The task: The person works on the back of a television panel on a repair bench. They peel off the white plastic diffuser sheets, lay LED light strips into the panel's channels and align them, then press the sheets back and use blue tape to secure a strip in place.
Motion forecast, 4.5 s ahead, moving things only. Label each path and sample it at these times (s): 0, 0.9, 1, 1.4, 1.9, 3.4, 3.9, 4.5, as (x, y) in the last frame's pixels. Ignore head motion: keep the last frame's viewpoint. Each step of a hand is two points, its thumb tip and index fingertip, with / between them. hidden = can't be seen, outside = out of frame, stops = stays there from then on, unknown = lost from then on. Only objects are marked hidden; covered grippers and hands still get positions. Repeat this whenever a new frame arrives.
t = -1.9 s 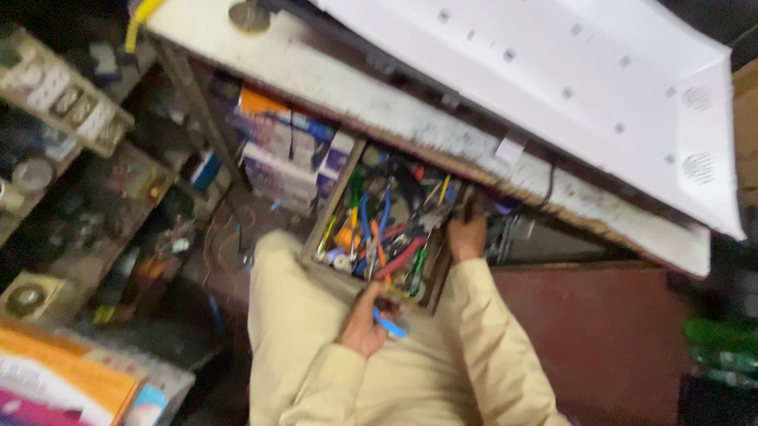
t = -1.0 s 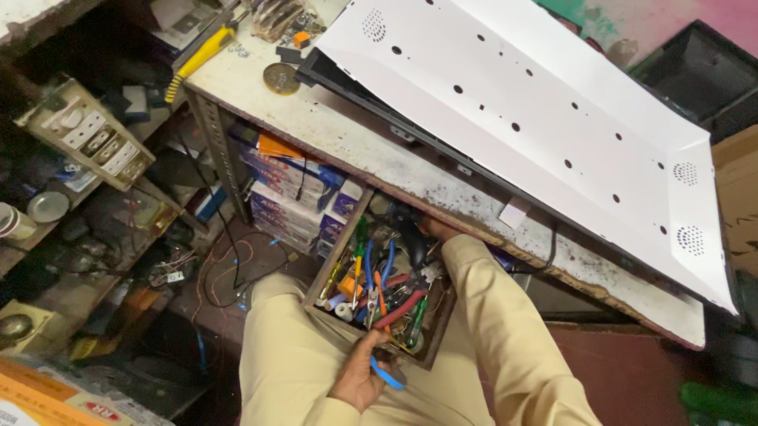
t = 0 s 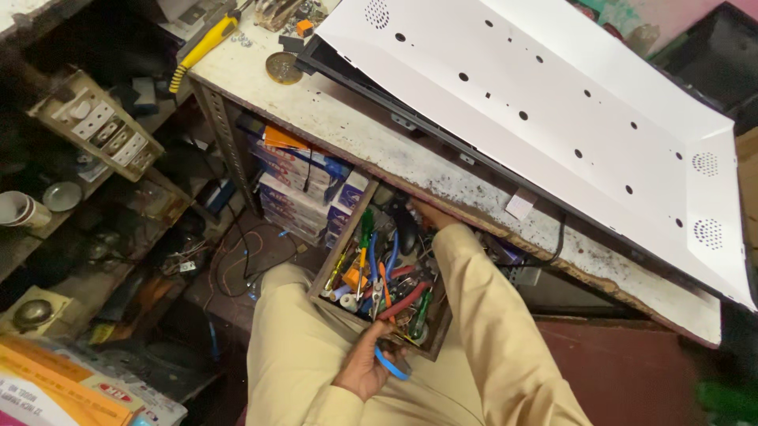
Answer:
blue tape roll: (390, 362) (415, 301) (421, 274) (398, 264) (481, 141) outside outside outside
blue-handled wire cutters: (437, 242) (473, 299) (471, 340) (520, 296) (610, 216) outside outside outside
wooden tool drawer: (386, 265) (401, 233) (399, 224) hidden hidden hidden hidden hidden
left hand: (390, 310)/(399, 315) (406, 252)/(410, 250) (408, 226)/(413, 225) (401, 235)/(410, 244) (458, 233)/(443, 149) outside (347, 118)/(330, 86) (337, 85)/(324, 91)
right hand: (407, 171)/(411, 155) (495, 311)/(486, 295) (489, 329)/(479, 318) (481, 327)/(464, 324) (673, 181)/(652, 183) outside (545, 184)/(538, 169) (541, 198)/(556, 156)

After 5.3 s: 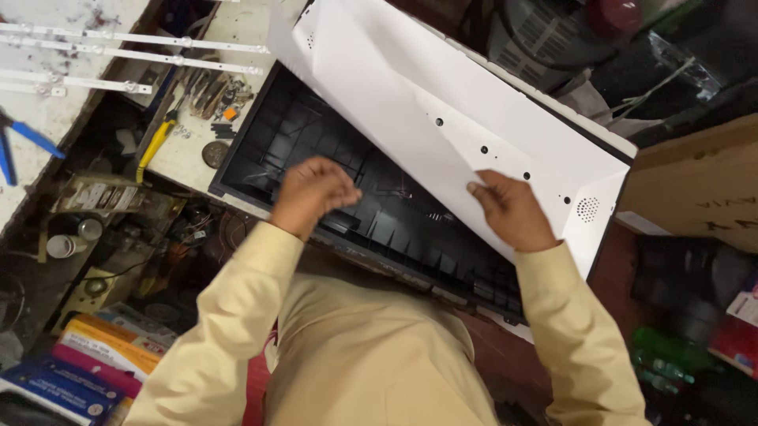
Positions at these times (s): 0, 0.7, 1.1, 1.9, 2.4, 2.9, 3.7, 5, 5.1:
white perforated plastic sheet: (450, 130) (452, 139) (434, 160) (432, 167) (432, 167) (434, 170) (434, 172) (431, 168) (432, 165)
left hand: (339, 176)/(342, 177) (403, 192)/(408, 190) (388, 182)/(385, 177) (370, 195)/(377, 189) (372, 201)/(379, 197) (362, 202)/(370, 199) (359, 199)/(367, 197) (367, 198)/(375, 197) (365, 222)/(374, 220)
right hand: (472, 187)/(470, 180) (469, 200)/(465, 192) (439, 236)/(433, 222) (425, 193)/(423, 182) (409, 189)/(408, 180) (409, 188)/(407, 183) (401, 189)/(406, 187) stops

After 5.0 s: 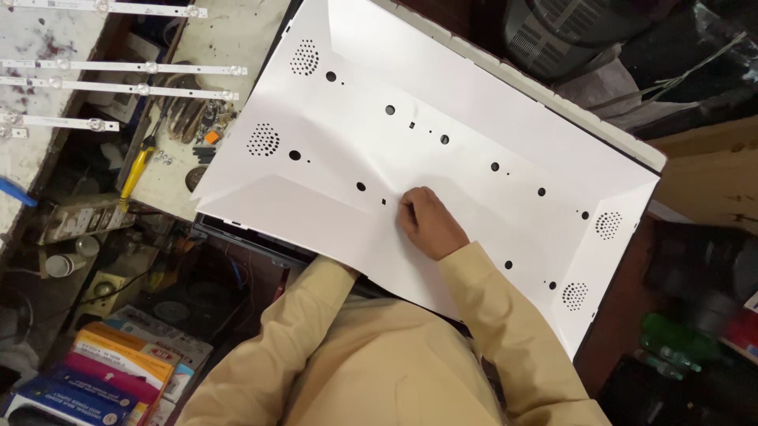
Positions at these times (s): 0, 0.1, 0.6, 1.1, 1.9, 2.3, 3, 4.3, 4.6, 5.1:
left hand: (366, 215)/(375, 212) (363, 244)/(373, 240) (392, 222)/(397, 207) (389, 212)/(391, 205) (387, 227)/(399, 200) (393, 222)/(387, 214) (385, 234)/(396, 202) (380, 229)/(383, 209) stops
right hand: (402, 211)/(406, 207) (402, 212)/(405, 208) (398, 220)/(401, 211) (395, 220)/(401, 211) (400, 213)/(405, 213) (396, 214)/(408, 214) (404, 216)/(407, 207) (476, 104)/(490, 89) (479, 101)/(490, 90) (475, 98)/(486, 86)

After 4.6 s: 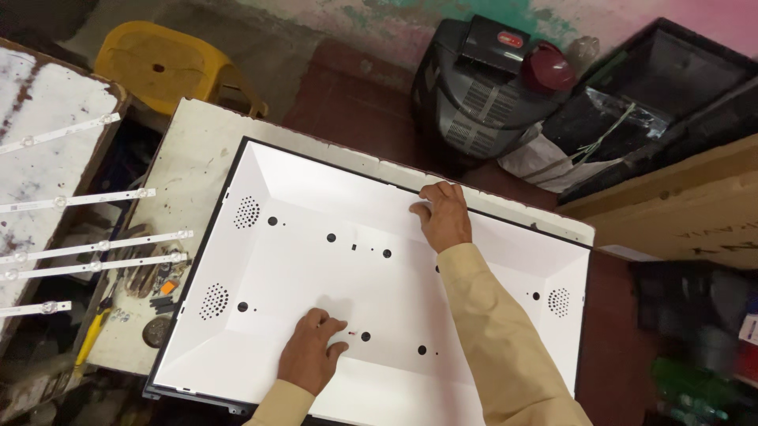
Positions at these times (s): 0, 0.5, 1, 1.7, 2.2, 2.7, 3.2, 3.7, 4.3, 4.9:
white perforated plastic sheet: (388, 297) (389, 297) (388, 295) (377, 302) (382, 323) (373, 313) (375, 329) (374, 328) (368, 316) (377, 293)
left hand: (342, 347)/(343, 324) (344, 347)/(342, 327) (345, 345)/(343, 327) (383, 332)/(359, 309) (353, 325)/(350, 315) (358, 313)/(358, 307) (351, 334)/(354, 329) (352, 332)/(357, 333) (391, 346)/(372, 321) (374, 292)/(344, 244)
right hand: (415, 208)/(423, 198) (411, 207)/(417, 196) (416, 194)/(417, 193) (405, 327)/(397, 310) (418, 258)/(422, 257) (379, 257)/(375, 260) (379, 267)/(375, 270) (381, 269)/(380, 275) (377, 257)/(373, 261) (364, 250)/(358, 248)

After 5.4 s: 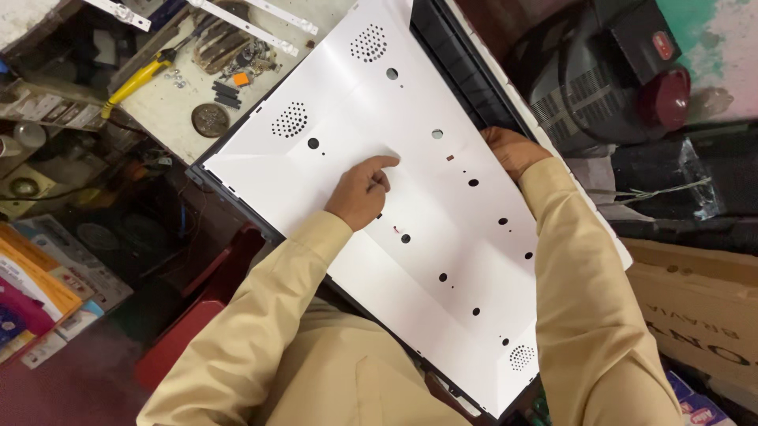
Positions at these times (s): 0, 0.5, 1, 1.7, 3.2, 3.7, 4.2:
left hand: (375, 192)/(394, 166) (422, 187)/(437, 160) (444, 164)/(446, 160) (440, 158)/(440, 152) (415, 179)/(416, 166) (298, 263)/(315, 245) (292, 238)/(296, 233)
right hand: (449, 155)/(451, 150) (448, 155)/(441, 145) (446, 149)/(444, 142) (554, 102)/(546, 99) (389, 243)/(401, 224) (359, 301)/(361, 281) (359, 305)/(358, 288)

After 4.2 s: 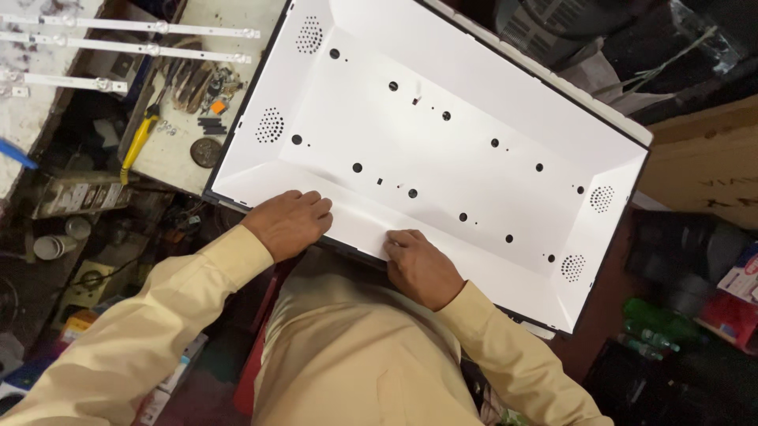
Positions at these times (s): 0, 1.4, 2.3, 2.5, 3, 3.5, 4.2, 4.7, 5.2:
white perforated plastic sheet: (438, 156) (441, 141) (455, 125) (443, 128) (439, 154) (444, 153) (438, 156) stops
left hand: (313, 229)/(315, 223) (402, 192)/(403, 173) (416, 181)/(415, 181) (418, 179)/(419, 180) (401, 184)/(404, 179) (405, 197)/(403, 182) (396, 198)/(399, 188) (396, 193)/(401, 182) (390, 195)/(396, 183)
right hand: (393, 266)/(388, 252) (454, 180)/(451, 187) (471, 141)/(473, 149) (456, 166)/(462, 148) (436, 211)/(441, 202) (440, 237)/(424, 212) (408, 185)/(408, 182) (411, 183)/(412, 188) (412, 188)/(411, 182)

